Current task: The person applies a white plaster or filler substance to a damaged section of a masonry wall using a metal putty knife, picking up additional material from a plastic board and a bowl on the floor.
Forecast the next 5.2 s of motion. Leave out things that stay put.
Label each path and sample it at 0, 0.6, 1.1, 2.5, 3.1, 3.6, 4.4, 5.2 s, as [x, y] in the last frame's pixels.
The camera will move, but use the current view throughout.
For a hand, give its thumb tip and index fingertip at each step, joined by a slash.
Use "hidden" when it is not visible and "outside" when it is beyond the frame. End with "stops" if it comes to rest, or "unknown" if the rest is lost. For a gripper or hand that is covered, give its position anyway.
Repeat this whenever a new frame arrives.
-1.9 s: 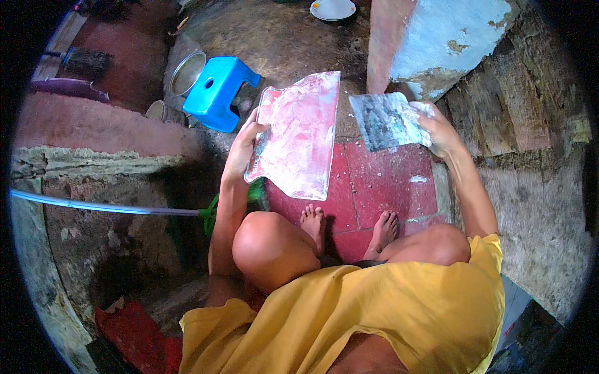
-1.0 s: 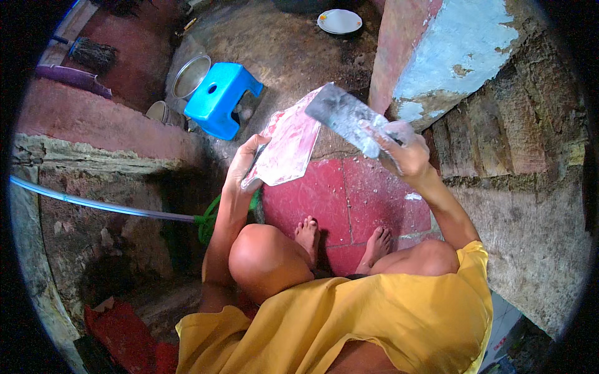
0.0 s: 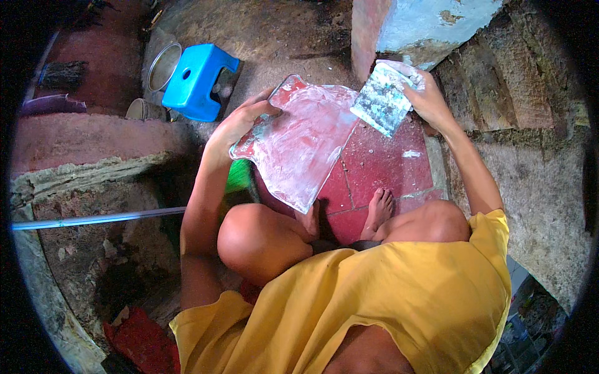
pink plaster-smeared plastic board: [298, 140] [306, 132] [259, 126] [277, 136] stops
flat metal putty scraper: [385, 98] [367, 130] [483, 81] outside outside outside outside outside
left hand: [273, 104]/[280, 91] [285, 98]/[302, 115] [221, 126]/[232, 108] [235, 136]/[239, 114] stops
right hand: [400, 84]/[396, 71] [376, 112]/[362, 96] [512, 112]/[515, 70] unknown

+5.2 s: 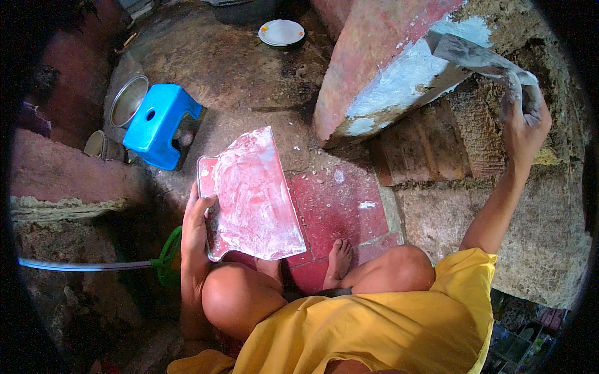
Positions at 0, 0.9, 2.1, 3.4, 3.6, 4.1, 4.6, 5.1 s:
flat metal putty scraper: [477, 58] [491, 62] [465, 49] [469, 47] [458, 44] [468, 44] [454, 46] [454, 46]
right hand: [511, 80]/[514, 67] [519, 83]/[519, 72] [511, 68]/[518, 46] [507, 72]/[518, 55] [501, 68]/[512, 50] [511, 71]/[519, 50] [503, 71]/[510, 50] [499, 70]/[507, 52]

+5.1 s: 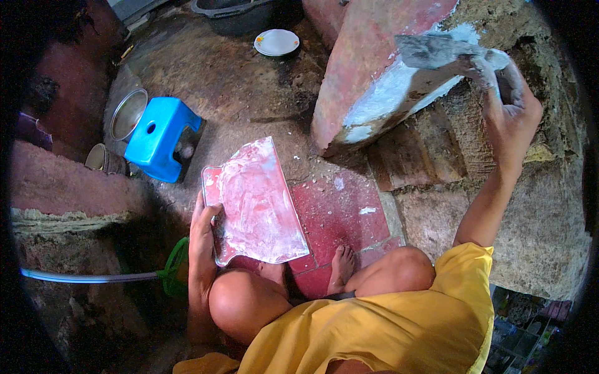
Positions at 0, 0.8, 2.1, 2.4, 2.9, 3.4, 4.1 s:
pink plaster-smeared plastic board: [254, 205] [254, 205] [316, 216] [292, 217] [316, 191] [317, 185] [323, 194]
flat metal putty scraper: [445, 52] [466, 50] [395, 201] [368, 220] [323, 203] [319, 189] [336, 191]
left hand: [217, 207]/[215, 182] [217, 206]/[215, 182] [309, 181]/[313, 166] [294, 182]/[300, 181] [292, 177]/[297, 178] [306, 177]/[308, 176] [314, 178]/[317, 185]
right hand: [489, 73]/[496, 54] [505, 72]/[512, 54] [411, 196]/[410, 184] [394, 212]/[390, 197] [388, 227]/[386, 229] [434, 313]/[432, 308] [453, 265]/[452, 263]

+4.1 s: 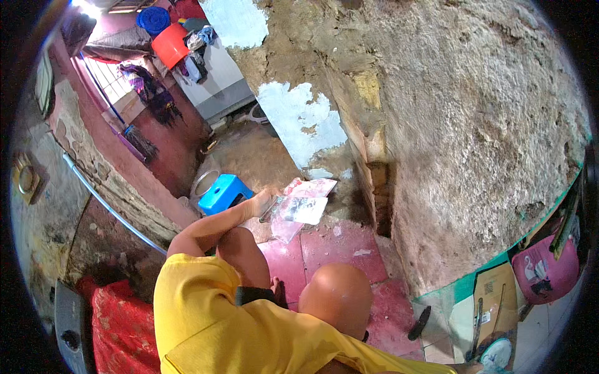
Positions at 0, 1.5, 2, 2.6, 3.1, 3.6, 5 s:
pink plaster-smeared plastic board: [292, 209] [286, 221] [275, 220] [280, 227] [297, 214] [305, 226] [284, 225]
flat metal putty scraper: [303, 209] [289, 228] [281, 224] [287, 230] [307, 220] [328, 233] [349, 127]
teal bowl of plaster with spatula: [496, 356] [370, 317] [342, 250] [336, 235] stops
left hand: [282, 196]/[287, 202] [271, 209]/[270, 213] [259, 211]/[259, 214] [264, 211]/[269, 218] [280, 194]/[287, 201] [288, 210]/[293, 218] [261, 215]/[268, 221]
right hand: [505, 316]/[504, 314] [389, 354]/[398, 346] [365, 275]/[369, 268] [380, 292]/[385, 286] [338, 220]/[334, 210] [346, 227]/[346, 223] [322, 134]/[342, 127]

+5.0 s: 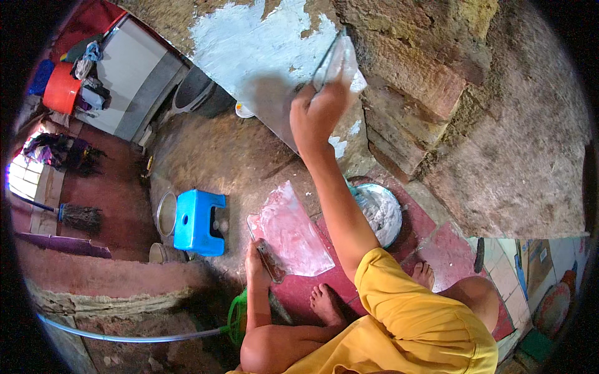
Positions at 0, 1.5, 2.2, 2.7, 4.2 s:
flat metal putty scraper: [341, 65] [277, 84] [272, 85] [277, 123] [317, 76]
right hand: [297, 92]/[325, 69] [268, 104]/[289, 67] [253, 128]/[269, 75] [253, 165]/[263, 111] [293, 104]/[313, 66]

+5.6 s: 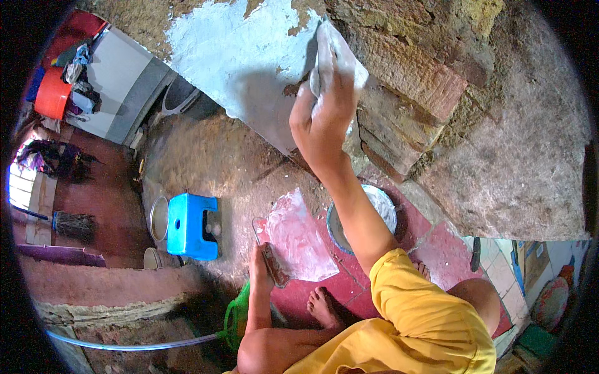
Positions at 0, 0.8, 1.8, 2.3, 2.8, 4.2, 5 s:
pink plaster-smeared plastic board: [293, 239] [293, 247] [259, 239] [250, 252] [274, 262] [280, 272] [279, 273]
flat metal putty scraper: [337, 58] [284, 108] [269, 210] [295, 192] [306, 226] [342, 103] [306, 105]
left hand: [257, 243]/[270, 250] [258, 244]/[271, 249] [233, 248]/[244, 240] [218, 254]/[217, 235] [252, 248]/[257, 247] [255, 271]/[262, 267] [253, 270]/[260, 271]
right hand: [301, 89]/[322, 45] [264, 143]/[272, 99] [296, 218]/[277, 218] [310, 187]/[301, 165] [307, 213]/[291, 207] [333, 127]/[344, 99] [287, 123]/[300, 88]

